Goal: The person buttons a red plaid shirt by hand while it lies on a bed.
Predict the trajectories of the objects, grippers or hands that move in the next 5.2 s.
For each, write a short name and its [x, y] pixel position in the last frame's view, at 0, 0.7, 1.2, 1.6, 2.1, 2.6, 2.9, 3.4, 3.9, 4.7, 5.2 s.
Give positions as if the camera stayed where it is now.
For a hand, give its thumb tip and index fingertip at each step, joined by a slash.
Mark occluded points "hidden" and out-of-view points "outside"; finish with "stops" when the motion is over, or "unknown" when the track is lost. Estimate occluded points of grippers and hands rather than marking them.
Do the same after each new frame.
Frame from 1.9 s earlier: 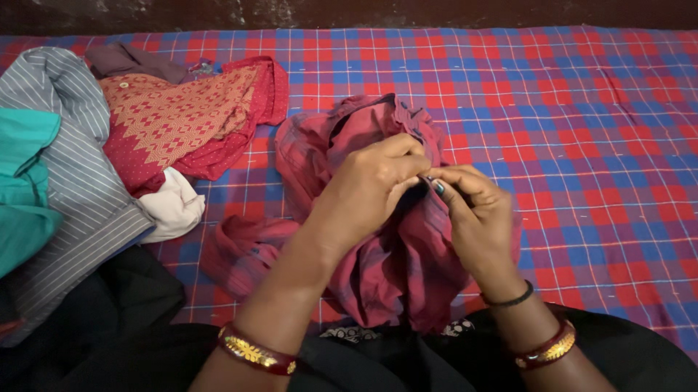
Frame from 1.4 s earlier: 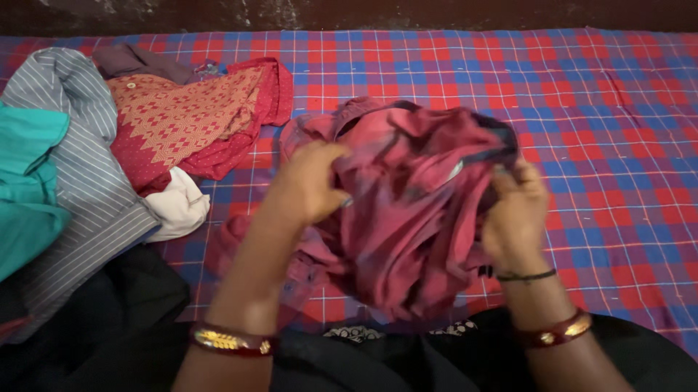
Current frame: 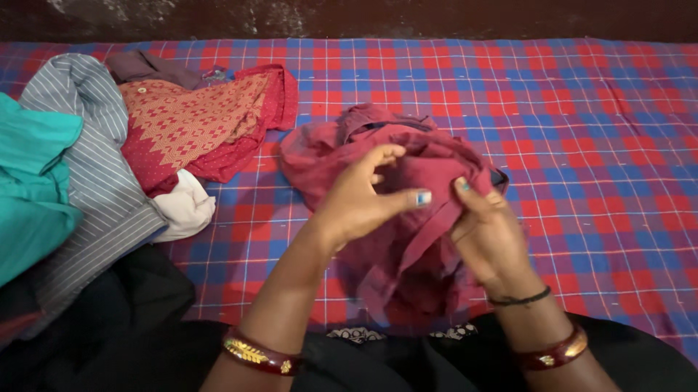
red plaid shirt: [404, 212] [409, 200] [407, 195] [403, 188] [401, 188] [404, 189] [406, 191] [408, 190] [406, 188] [416, 196] [407, 206]
left hand: [418, 190]/[402, 152] [405, 166]/[396, 170] [391, 200]/[376, 160] [389, 199]/[379, 166] [388, 194]/[382, 160] [397, 204]/[396, 182] [406, 206]/[408, 187] [412, 212]/[419, 199] [419, 203]/[423, 191] [434, 117]/[440, 80] [411, 129]/[416, 109]
right hand: [459, 186]/[446, 168] [422, 217]/[430, 211] [429, 207]/[436, 209] [430, 221]/[434, 192] [428, 222]/[425, 207] [429, 221]/[429, 212] [425, 224]/[421, 211] [430, 220]/[430, 209] [439, 210]/[439, 195] [458, 108]/[474, 67] [435, 134]/[476, 60]

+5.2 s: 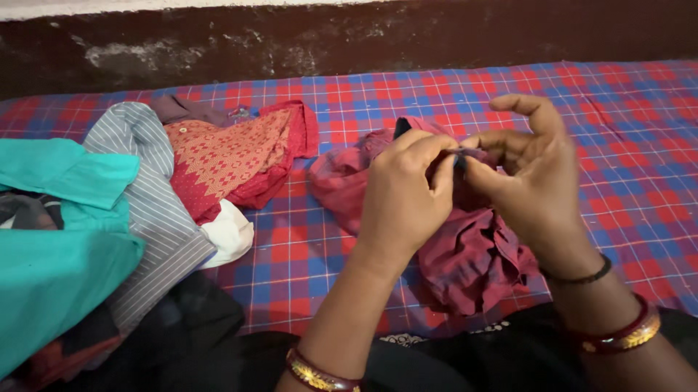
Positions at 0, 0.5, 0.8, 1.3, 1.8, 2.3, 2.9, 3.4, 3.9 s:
red plaid shirt: [449, 218] [452, 218] [446, 219] [445, 211] [445, 210] [433, 201] [431, 199] [420, 196] [399, 202]
left hand: [450, 157]/[453, 142] [454, 165]/[457, 150] [440, 158]/[445, 150] [436, 173]/[443, 166] [445, 171]/[446, 157] [377, 133]/[357, 122] [459, 209]/[421, 175] [397, 167]/[374, 147] [370, 140]/[307, 105]
right hand: [466, 160]/[493, 104] [468, 165]/[500, 122] [456, 165]/[490, 122] [459, 175]/[496, 142] [459, 172]/[481, 134] [490, 200]/[502, 174] [463, 218]/[471, 191] [500, 224]/[524, 198] [510, 238]/[530, 212]

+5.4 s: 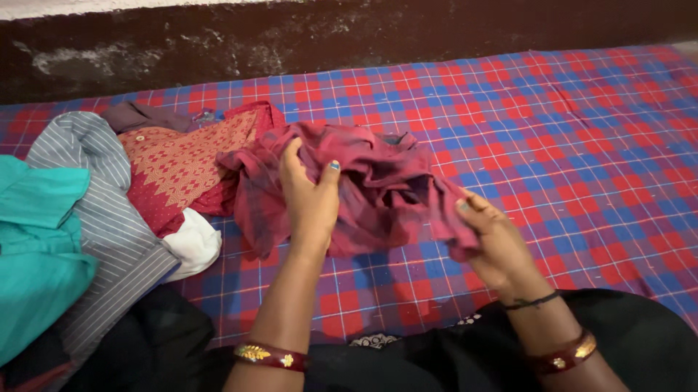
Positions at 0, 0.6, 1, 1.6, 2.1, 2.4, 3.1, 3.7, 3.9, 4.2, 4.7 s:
red plaid shirt: [360, 194] [343, 183] [344, 181] [332, 181] [330, 186] stops
left hand: [335, 161]/[306, 138] [409, 190]/[397, 203] [400, 187]/[393, 197] [362, 168]/[362, 170] [380, 192]/[383, 155] [407, 256]/[440, 230] [418, 210]/[404, 215] [406, 188]/[388, 198] [418, 196]/[395, 204] [422, 211]/[399, 197] [414, 209]/[399, 195]
right hand: [458, 207]/[445, 195] [497, 184]/[455, 190] [473, 203]/[460, 194] [461, 205]/[450, 206] [470, 198]/[461, 194] [475, 195]/[477, 193] [455, 205]/[457, 198] [438, 199]/[441, 191] [436, 199]/[444, 186] [432, 206]/[442, 185] [433, 207]/[444, 179]

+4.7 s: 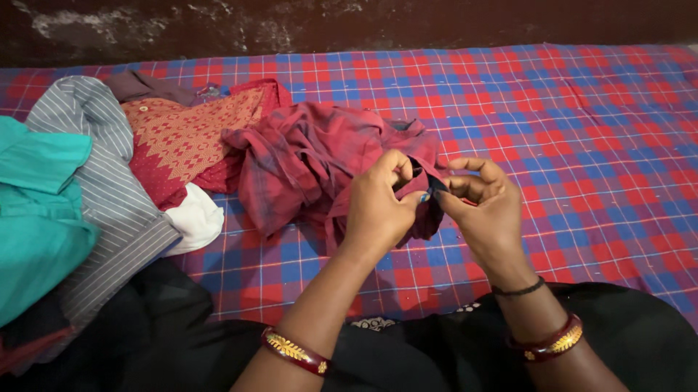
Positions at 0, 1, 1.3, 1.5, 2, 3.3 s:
left hand: [420, 193]/[405, 177] [419, 181]/[403, 169] [417, 179]/[403, 170] [418, 174]/[407, 162] [418, 182]/[397, 162] [408, 173]/[385, 158]
right hand: [439, 191]/[451, 163] [446, 180]/[454, 146] [438, 181]/[455, 143] [435, 179]/[468, 147] [425, 188]/[454, 152] [425, 179]/[454, 146]

